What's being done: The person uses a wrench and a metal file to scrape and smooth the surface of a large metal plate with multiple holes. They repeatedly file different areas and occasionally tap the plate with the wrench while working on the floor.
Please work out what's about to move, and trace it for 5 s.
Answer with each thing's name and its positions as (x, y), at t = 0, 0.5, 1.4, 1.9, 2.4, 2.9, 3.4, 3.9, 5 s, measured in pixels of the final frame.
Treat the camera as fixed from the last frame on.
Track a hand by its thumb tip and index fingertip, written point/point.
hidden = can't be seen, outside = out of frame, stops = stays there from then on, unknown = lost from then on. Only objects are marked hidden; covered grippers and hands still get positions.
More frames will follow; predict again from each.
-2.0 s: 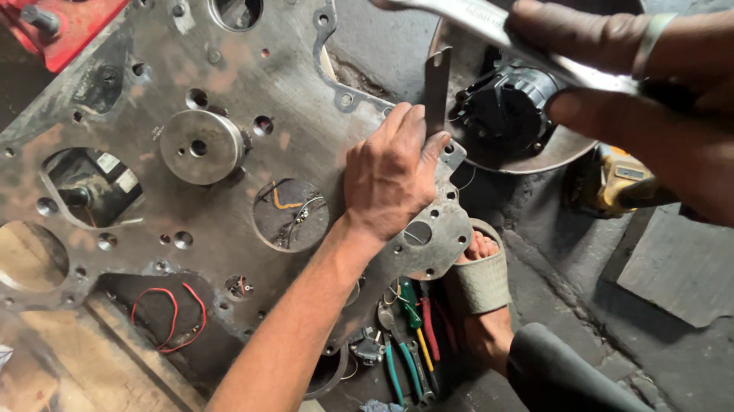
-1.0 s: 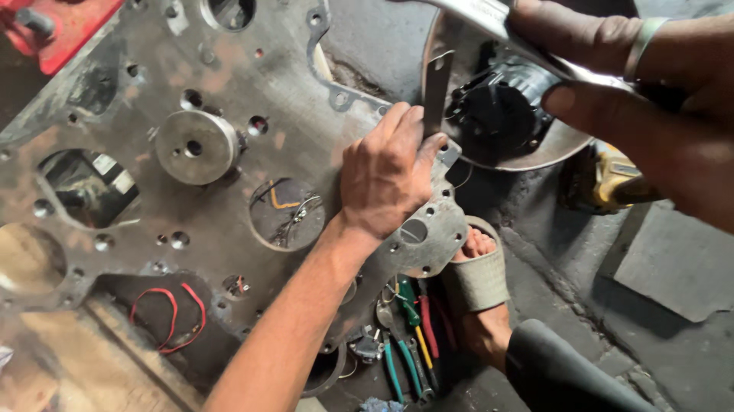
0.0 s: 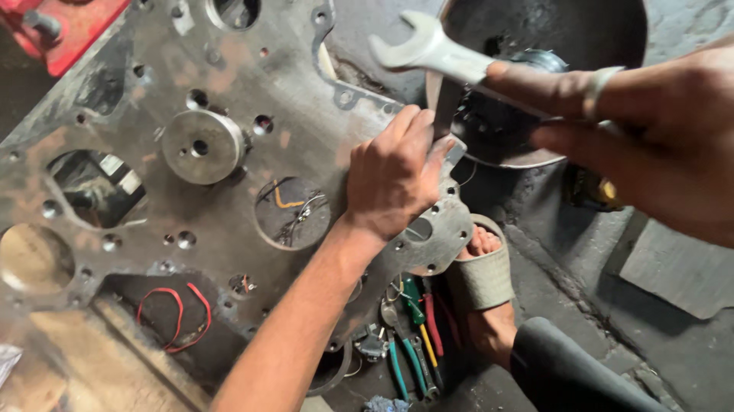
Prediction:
silver open-end wrench: (487, 76) (484, 79) (527, 36) (552, 43) (572, 55) (499, 80) (485, 92) (576, 49) (666, 49)
right hand: (561, 99)/(513, 32) (554, 128)/(504, 73) (572, 125)/(528, 64) (561, 145)/(520, 98) (541, 141)/(504, 74) (597, 118)/(590, 49) (571, 144)/(551, 76) (576, 117)/(571, 61) (572, 158)/(565, 110)

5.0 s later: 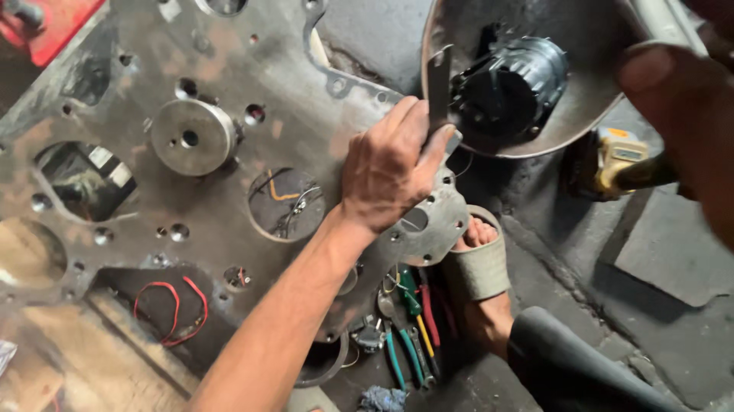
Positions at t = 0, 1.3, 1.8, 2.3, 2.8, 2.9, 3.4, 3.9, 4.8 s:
silver open-end wrench: (665, 25) (486, 84) (513, 52) (558, 40) (502, 50) (488, 58) (435, 210) (431, 214) (425, 206)
flat metal file blade: (438, 94) (436, 114) (441, 106) (429, 104) (402, 154) (412, 155) (411, 159) (391, 162) (397, 163)
left hand: (449, 135)/(427, 127) (447, 137)/(427, 128) (449, 140)/(429, 122) (450, 128)/(437, 126) (432, 142)/(425, 142) (435, 138)/(431, 144) (440, 135)/(435, 149) (426, 140)/(415, 154) (427, 142)/(416, 155)
right hand: (569, 145)/(561, 95) (558, 126)/(545, 91) (534, 113)/(520, 37) (607, 114)/(583, 41) (567, 171)/(556, 80) (552, 188)/(540, 85) (520, 271)/(474, 208) (527, 264)/(478, 213) (492, 271)/(446, 216)

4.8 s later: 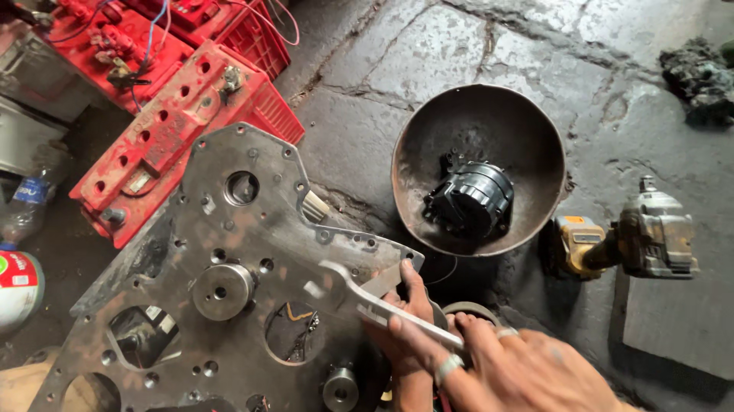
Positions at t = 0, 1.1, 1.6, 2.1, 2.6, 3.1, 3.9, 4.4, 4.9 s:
silver open-end wrench: (396, 318) (394, 324) (393, 323) (393, 318) (393, 314) (391, 320) (388, 345) (382, 334) (444, 327)
flat metal file blade: (384, 280) (385, 276) (383, 276) (383, 274) (380, 272) (376, 278) (381, 276) (379, 273) (387, 236)
left hand: (402, 261)/(400, 270) (409, 258)/(399, 263) (408, 257)/(407, 268) (406, 255)/(398, 261) (404, 254)/(399, 265) (403, 257)/(399, 265) (405, 254)/(399, 257) (404, 251)/(398, 256) (414, 246)/(398, 257)
right hand: (463, 367)/(410, 325) (480, 362)/(419, 333) (485, 379)/(419, 343) (487, 390)/(427, 354) (475, 386)/(425, 348) (472, 382)/(418, 330) (482, 389)/(419, 345) (464, 375)/(406, 334) (508, 391)/(475, 332)

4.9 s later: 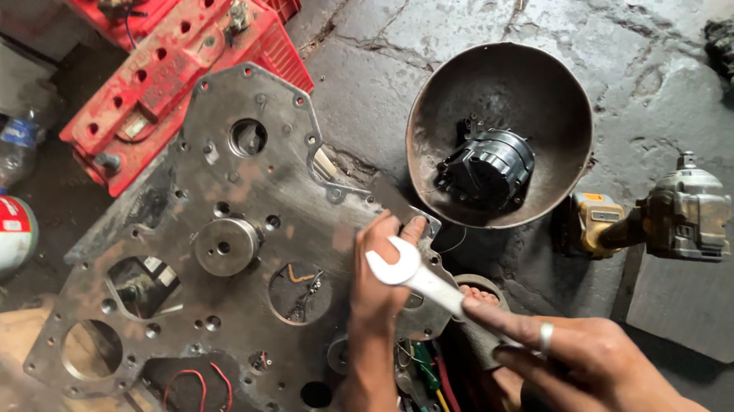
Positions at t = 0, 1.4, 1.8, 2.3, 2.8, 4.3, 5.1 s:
silver open-end wrench: (450, 299) (495, 146) (498, 136) (507, 134) (518, 121) (490, 171) (528, 188)
flat metal file blade: (396, 204) (446, 187) (447, 192) (451, 189) (453, 186) (441, 196) (435, 211)
left hand: (425, 215)/(405, 226) (447, 220)/(432, 207) (446, 222)/(430, 214) (449, 220)/(437, 207) (449, 222)/(435, 211) (447, 221)/(435, 214) (438, 234)/(431, 223)
right hand: (511, 363)/(483, 304) (551, 175)/(518, 140) (549, 191)/(510, 154) (544, 213)/(513, 176) (561, 191)/(530, 156) (553, 212)/(524, 172) (534, 237)/(531, 197)

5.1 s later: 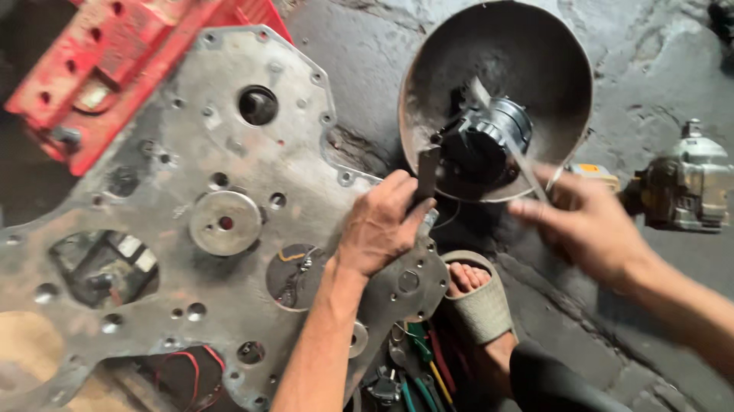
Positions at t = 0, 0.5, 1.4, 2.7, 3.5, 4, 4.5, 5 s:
silver open-end wrench: (518, 158) (436, 200) (459, 153) (422, 302) (472, 249) (488, 250) (445, 270) (387, 319)
flat metal file blade: (427, 179) (402, 194) (119, 400) (81, 379) (74, 403) (334, 357) (341, 380) (366, 326)
large metal plate with holes: (243, 261) (210, 313) (245, 290) (259, 282) stops
left hand: (430, 203)/(422, 192) (415, 227)/(410, 208) (161, 387)/(189, 363) (106, 365)/(109, 356) (108, 368)/(108, 356) (346, 389)/(341, 374) (357, 398)/(349, 383) (375, 345)/(363, 329)
right hand: (522, 208)/(519, 167) (434, 219)/(424, 213) (467, 209)/(471, 206) (442, 336)/(442, 331) (483, 283)/(467, 248) (502, 291)/(488, 249) (465, 308)/(442, 260) (444, 358)/(388, 309)

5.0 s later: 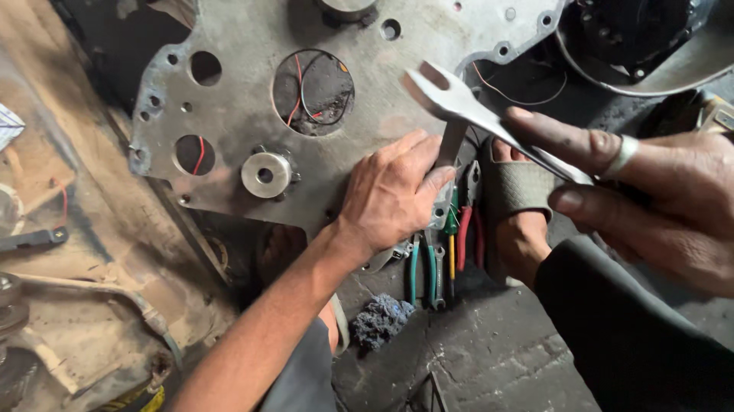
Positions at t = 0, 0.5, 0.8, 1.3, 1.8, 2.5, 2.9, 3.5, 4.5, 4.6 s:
silver open-end wrench: (510, 135) (505, 119) (517, 112) (521, 103) (531, 90) (527, 84) (494, 140) (538, 85) (535, 91) (497, 146)
flat metal file blade: (450, 147) (458, 153) (460, 153) (461, 154) (464, 154) (464, 153) (457, 165) (472, 152) (468, 157) (458, 176)
left hand: (450, 171)/(441, 149) (451, 184)/(436, 167) (454, 185)/(441, 163) (453, 185)/(438, 167) (455, 187)/(440, 170) (457, 187)/(441, 169) (458, 188)/(449, 161) (457, 191)/(447, 166) (457, 198)/(444, 179) (457, 200)/(445, 178)
right hand: (564, 202)/(524, 120) (562, 186)/(527, 123) (555, 168)/(515, 110) (569, 192)/(560, 166) (574, 187)/(542, 135) (557, 171)/(536, 152) (589, 159)/(549, 94) (582, 169)/(537, 117) (555, 188)/(523, 136) (553, 188)/(521, 140)

